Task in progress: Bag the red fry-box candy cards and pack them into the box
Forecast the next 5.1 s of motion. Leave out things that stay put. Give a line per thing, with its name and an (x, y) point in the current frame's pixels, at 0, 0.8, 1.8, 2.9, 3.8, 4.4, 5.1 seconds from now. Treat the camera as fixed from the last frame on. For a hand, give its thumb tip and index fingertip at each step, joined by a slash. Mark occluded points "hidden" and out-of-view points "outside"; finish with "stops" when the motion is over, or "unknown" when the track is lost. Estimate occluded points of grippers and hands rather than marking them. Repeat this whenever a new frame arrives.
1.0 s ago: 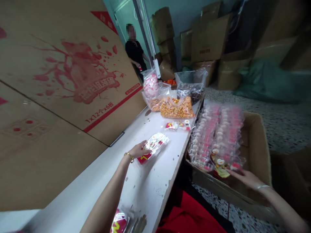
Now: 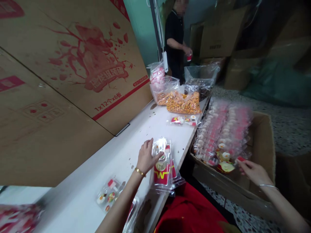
stack of bagged fry-box candy cards: (164, 165) (170, 164) stops
bagged red fry-box candy card: hidden (158, 169) (158, 174) (156, 175) (155, 176) (155, 176) (155, 173)
red fry-box candy card: (229, 162) (228, 161) (228, 161) (227, 160) (228, 161) (226, 160) (223, 156)
left hand: (164, 153)/(154, 138) (161, 147)/(160, 148) (157, 153)/(159, 150) (157, 160)/(158, 157) (155, 161)/(156, 157) (155, 160)/(156, 156) (153, 157)/(154, 153)
right hand: (236, 161)/(238, 167) (233, 157)/(234, 162) (234, 159)/(235, 162) (232, 159)/(234, 162) (234, 161)/(235, 162) (231, 160)/(233, 161) (228, 154)/(232, 161)

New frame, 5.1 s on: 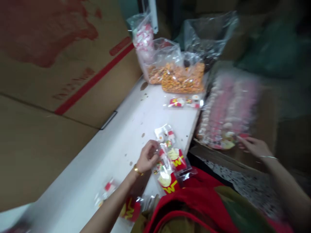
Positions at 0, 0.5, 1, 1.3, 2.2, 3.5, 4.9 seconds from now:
bagged red fry-box candy card: (165, 176) (166, 172) (158, 170) (160, 175) stops
red fry-box candy card: (230, 139) (231, 138) (232, 138) (239, 137) (296, 132) (294, 196) (105, 171)
clear plastic sleeve bag: hidden hidden hidden hidden (260, 142) (300, 213) (137, 146)
left hand: (158, 155)/(159, 151) (167, 144)/(166, 135) (157, 158)/(148, 142) (160, 152)/(151, 138) (213, 147)/(207, 133) (245, 137)/(245, 138) (84, 186)/(88, 185)
right hand: (237, 138)/(240, 143) (237, 138)/(240, 137) (237, 142)/(238, 139) (245, 141)/(242, 135) outside/(305, 127) (291, 176)/(267, 169) unknown

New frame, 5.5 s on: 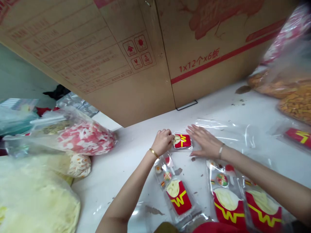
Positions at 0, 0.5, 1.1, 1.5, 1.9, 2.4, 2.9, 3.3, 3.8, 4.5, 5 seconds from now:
left hand: (172, 140)/(175, 139) (174, 139)/(174, 139) (170, 141)/(172, 141) (171, 140)/(172, 141) (173, 138)/(175, 139) (165, 133)/(165, 129) (158, 136)/(158, 135) (159, 140)/(158, 139) (179, 148)/(180, 145) (157, 138)/(155, 134) (161, 137)/(158, 133)
right hand: (191, 152)/(188, 129) (182, 154)/(179, 133) (183, 155)/(179, 134) (183, 154)/(180, 133) (184, 154)/(181, 133) (183, 154)/(180, 133) (183, 155)/(179, 139) (183, 155)/(179, 139) (182, 155)/(179, 135) (179, 154)/(178, 134) (179, 147)/(179, 132)

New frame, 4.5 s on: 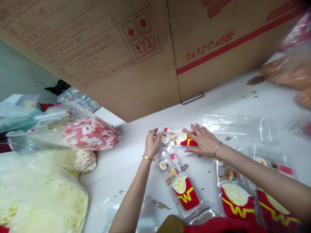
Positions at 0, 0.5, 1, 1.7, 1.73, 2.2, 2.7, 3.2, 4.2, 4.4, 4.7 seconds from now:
red fry-box candy card: (181, 137) (179, 135) (176, 133) (167, 135) (167, 135) (167, 135) (170, 139) (193, 128) (180, 132) stops
clear plastic sleeve bag: (235, 129) (235, 129) (240, 126) (194, 124) (196, 133) hidden (120, 188) (119, 175) (143, 138) (143, 136) (145, 129)
left hand: (162, 133)/(159, 129) (166, 133)/(162, 128) (162, 129)/(157, 125) (201, 186)/(186, 155) (204, 197)/(185, 163) outside (139, 177)/(140, 167) (145, 148)/(143, 149) (158, 132)/(159, 134) (159, 132)/(161, 133) (166, 134)/(166, 128)
right hand: (186, 150)/(184, 129) (185, 143)/(185, 127) (199, 125)/(200, 112) (214, 156)/(225, 155) (208, 182)/(215, 176) unknown

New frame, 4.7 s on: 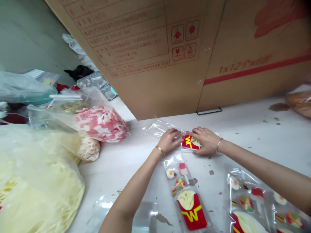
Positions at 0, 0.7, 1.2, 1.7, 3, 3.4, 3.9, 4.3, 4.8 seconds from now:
red fry-box candy card: (195, 140) (181, 144) (168, 142) (168, 139) (167, 141) (162, 144) (178, 184) (191, 208) outside
clear plastic sleeve bag: (161, 130) (151, 134) (143, 133) (142, 139) (159, 148) (160, 148) (180, 209) outside outside
bagged red fry-box candy card: (187, 199) (187, 199) (187, 199) (187, 199) (187, 199) (187, 199) (187, 199) (187, 199) outside
left hand: (182, 140)/(182, 134) (169, 141)/(170, 140) (151, 146)/(149, 147) (160, 149)/(160, 153) (176, 133)/(174, 133) (178, 123)/(174, 124) (163, 147)/(157, 137) (203, 232)/(187, 196) outside
right hand: (194, 151)/(186, 132) (180, 154)/(173, 136) (166, 153)/(159, 136) (164, 149)/(161, 132) (188, 132)/(185, 136) (180, 129)/(180, 133) (184, 172)/(178, 162) (199, 207)/(205, 181) outside

